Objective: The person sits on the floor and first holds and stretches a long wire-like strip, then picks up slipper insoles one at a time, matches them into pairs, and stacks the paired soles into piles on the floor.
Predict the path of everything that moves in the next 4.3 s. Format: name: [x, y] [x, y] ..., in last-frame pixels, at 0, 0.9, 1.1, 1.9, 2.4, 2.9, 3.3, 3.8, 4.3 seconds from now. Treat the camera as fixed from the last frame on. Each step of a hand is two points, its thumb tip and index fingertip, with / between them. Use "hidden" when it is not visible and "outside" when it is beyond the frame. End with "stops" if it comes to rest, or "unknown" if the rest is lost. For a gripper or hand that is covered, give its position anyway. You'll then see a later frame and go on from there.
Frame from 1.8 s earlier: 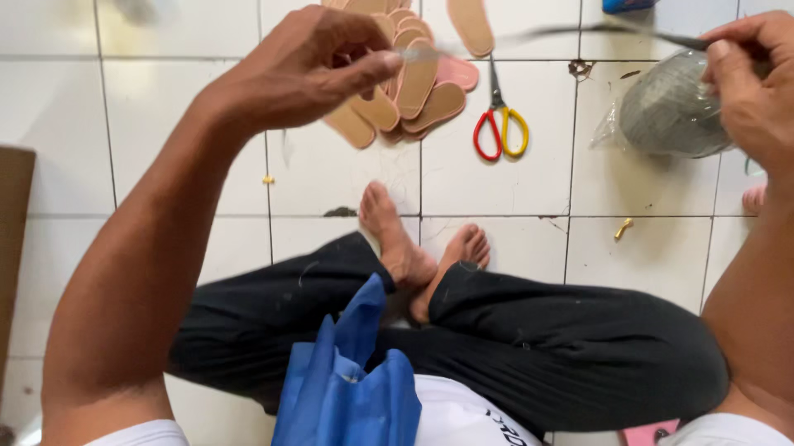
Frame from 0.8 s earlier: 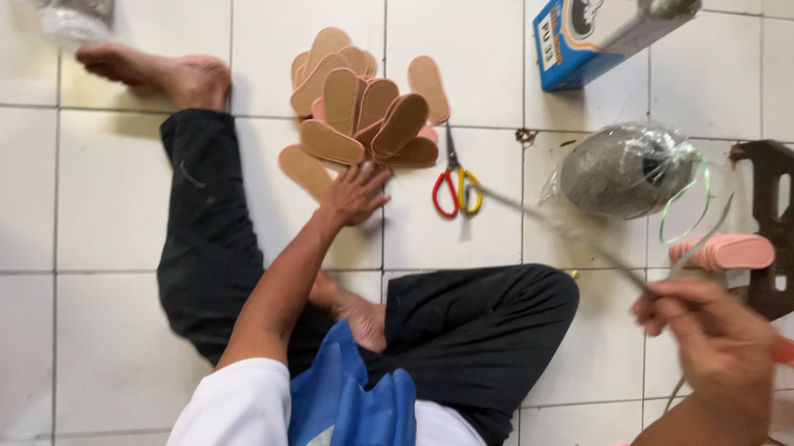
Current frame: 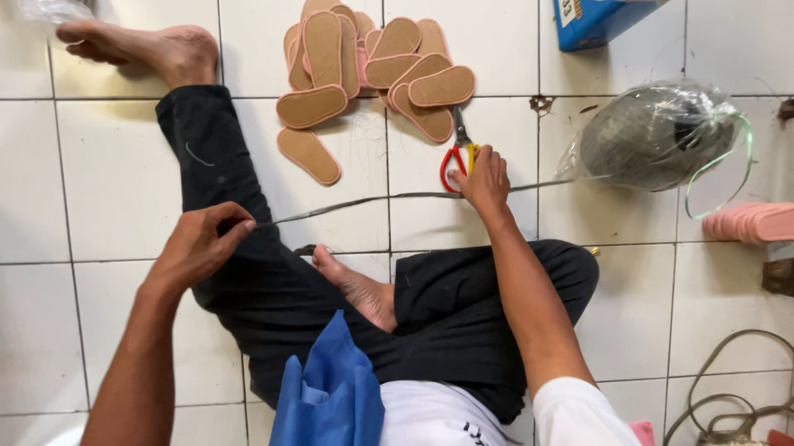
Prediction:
scissors with red and yellow handles: [463, 149] [539, 230] [533, 234] [506, 227] [516, 200] [473, 201] stops
long gray plastic strip: [391, 196] [388, 152] [376, 150] [350, 142] [340, 141] [367, 141] [455, 203] [450, 224] [381, 169]
left hand: [251, 225]/[248, 223] [208, 188]/[202, 186] [197, 189]/[188, 188] [177, 183]/[177, 189] [178, 192]/[178, 196] [371, 204]/[373, 195] [424, 278]/[427, 276] [422, 315]/[439, 286] [402, 238]/[403, 232]
right hand: [449, 168]/[478, 151] [550, 216]/[516, 247] [542, 217]/[514, 253] [520, 220]/[482, 239] [521, 187]/[502, 219] [448, 187]/[458, 176] [456, 169]/[443, 160] [452, 238]/[445, 224] [415, 238]/[410, 215]

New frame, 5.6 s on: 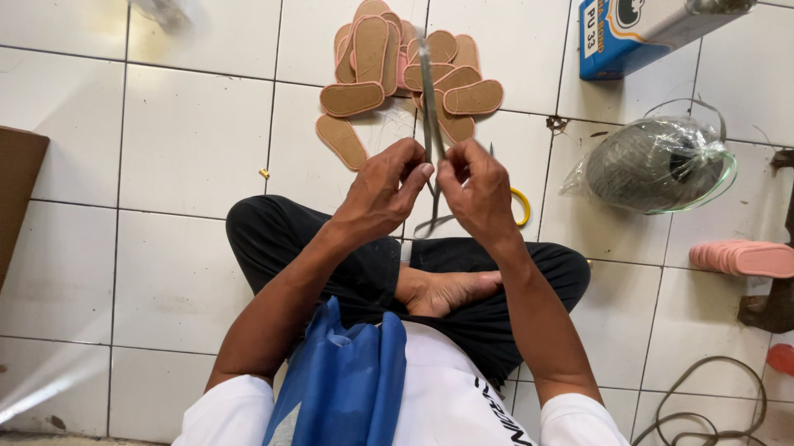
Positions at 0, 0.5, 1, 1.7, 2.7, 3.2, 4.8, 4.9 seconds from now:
long gray plastic strip: [428, 130] [302, 152] [184, 173] [307, 207] [379, 225] [400, 182] [353, 165] [353, 165]
long gray plastic strip: hidden [576, 192] [549, 37] stops
brown insole with pink edge: [341, 141] [341, 141] [341, 141] [341, 141] [383, 93] stops
stack of pink soles: [744, 258] [744, 258] [744, 258] [744, 258] [744, 258] [744, 258] [760, 251] [761, 243]
right hand: [445, 160]/[452, 163] [760, 199]/[749, 203] [650, 101]/[705, 78] [423, 223]/[439, 168] [451, 233]/[451, 232] [504, 166]/[505, 164] [773, 228]/[741, 242] [761, 219]/[735, 249]

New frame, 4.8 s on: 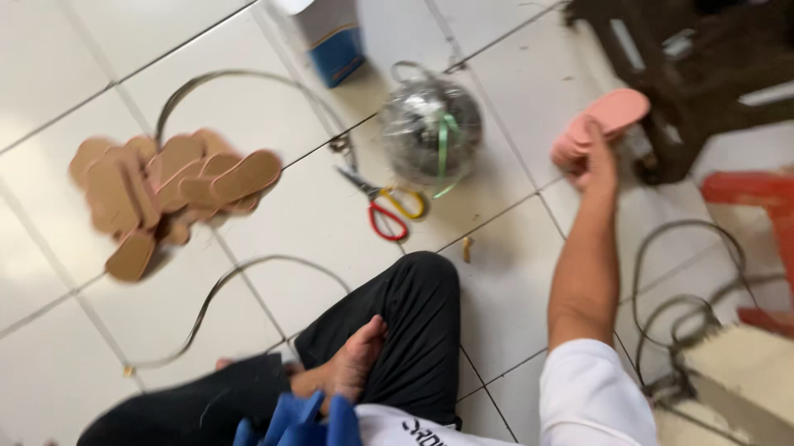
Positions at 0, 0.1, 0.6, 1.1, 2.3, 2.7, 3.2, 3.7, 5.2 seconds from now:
stack of pink soles: [599, 126] [594, 118] [524, 193] [171, 378] [155, 381] [153, 380] [162, 376] [208, 372] [187, 372]
left hand: [61, 405]/[30, 403] [61, 420]/[31, 415] [179, 363]/[169, 342] [147, 391]/[194, 339] [144, 388]/[169, 346] [132, 390]/[174, 346] [135, 394]/[184, 344] [171, 385]/[217, 334] [161, 393]/[217, 323]
right hand: [592, 99]/[580, 127] [579, 96]/[579, 137] [518, 212]/[533, 176] [269, 306]/[295, 259] [239, 328]/[247, 326] [214, 379]/[200, 361] [279, 365]/[289, 368] [249, 349]/[235, 332] [284, 250]/[287, 242]

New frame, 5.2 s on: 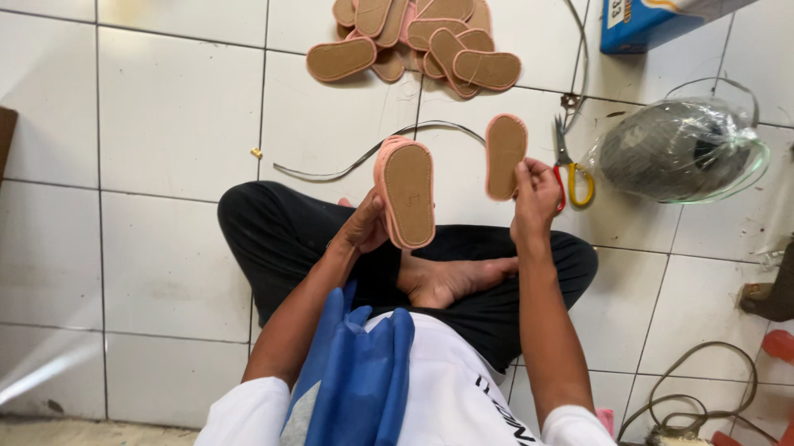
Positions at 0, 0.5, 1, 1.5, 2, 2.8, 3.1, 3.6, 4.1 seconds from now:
stack of pink soles: [404, 192] [421, 181] [413, 196] [395, 186] [388, 187] [381, 182] [384, 184] [383, 189] [397, 190]
brown insole with pink edge: [505, 157] [527, 125] stops
brown insole with pink edge: [408, 195] [425, 184] [438, 195] [453, 174] [470, 175] stops
brown insole with pink edge: hidden hidden hidden [404, 184] [414, 188] [436, 176] stops
brown insole with pink edge: hidden hidden hidden hidden [384, 187] [402, 181] [443, 170] [424, 182] [424, 182]
brown insole with pink edge: hidden hidden hidden hidden hidden hidden [386, 187] [387, 188] [505, 140]
left hand: [382, 193]/[417, 170] [404, 175]/[431, 162] [417, 206]/[411, 180] [395, 194]/[392, 166] [394, 193]/[386, 165] [388, 186]/[378, 161] [386, 185]/[379, 162] [387, 192]/[382, 164] [402, 201]/[399, 163]
right hand: [520, 154]/[520, 150] [489, 157]/[482, 141] [437, 212]/[444, 198] [458, 176]/[464, 163] [424, 195]/[426, 184] [432, 182]/[434, 174] [448, 173]/[445, 164] [399, 211]/[411, 198] [515, 149]/[518, 149]

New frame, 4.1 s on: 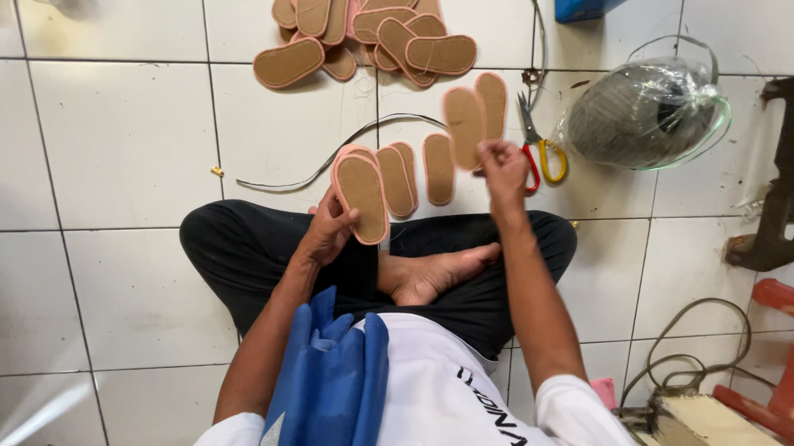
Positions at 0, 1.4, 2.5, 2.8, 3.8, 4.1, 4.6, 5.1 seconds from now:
stack of pink soles: [360, 193] [373, 177] [362, 181] [330, 176] [254, 188] [273, 184] [295, 190] [267, 190]
brown insole with pink edge: [464, 128] [494, 94] stops
brown insole with pink edge: [362, 198] [492, 102] [508, 99] stops
brown insole with pink edge: hidden [378, 184] [385, 180] [449, 138] [294, 121] stops
brown insole with pink edge: hidden hidden hidden [337, 176] [258, 185] [278, 180] [332, 167] [437, 124]
brown insole with pink edge: hidden hidden hidden hidden hidden hidden [303, 191] [273, 190]
left hand: [364, 205]/[361, 165] [373, 195]/[367, 158] [364, 193]/[374, 166] [327, 193]/[337, 159] [249, 206]/[263, 168] [268, 200]/[279, 172] [296, 203]/[301, 172] [258, 208]/[280, 172]
right hand: [476, 134]/[480, 134] [467, 110]/[501, 84] [400, 205]/[406, 197] [456, 163]/[462, 153] [417, 148]/[420, 143] [393, 183]/[400, 173] [363, 187]/[361, 181] [445, 136]/[445, 136]

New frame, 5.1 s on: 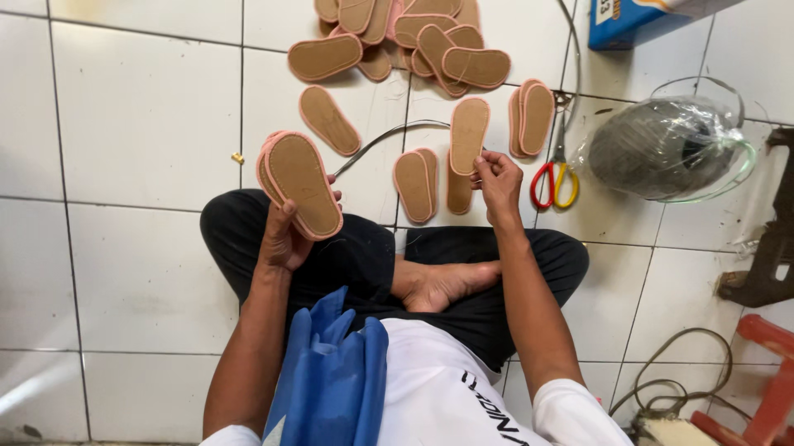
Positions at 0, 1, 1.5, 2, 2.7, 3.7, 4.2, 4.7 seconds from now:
heap of brown and pink insoles: [397, 35] [397, 35] [397, 35] [397, 35] [397, 35] [397, 35] outside outside
stack of pink soles: [299, 185] [313, 178] [322, 171] [374, 155] [339, 167] [273, 179] [284, 169] [294, 163]
brown insole with pink edge: [468, 136] [498, 62] [479, 82] [472, 93] stops
brown insole with pink edge: [304, 186] [316, 184] [324, 179] [396, 160] [451, 158] [327, 114] stops
brown insole with pink edge: hidden hidden hidden hidden [339, 173] [274, 184] [287, 171] [311, 162]
left hand: [291, 203]/[311, 167] [305, 187]/[322, 163] [308, 182]/[339, 160] [380, 174]/[383, 145] [327, 184]/[353, 151] [248, 190]/[291, 160] [266, 176]/[294, 151] [293, 174]/[303, 148]
right hand: [474, 148]/[473, 148] [491, 71]/[486, 69] [485, 91]/[483, 93] [421, 181]/[418, 173] [461, 177]/[461, 169] [333, 93]/[325, 79] [337, 60]/[343, 25] [342, 182]/[337, 167]

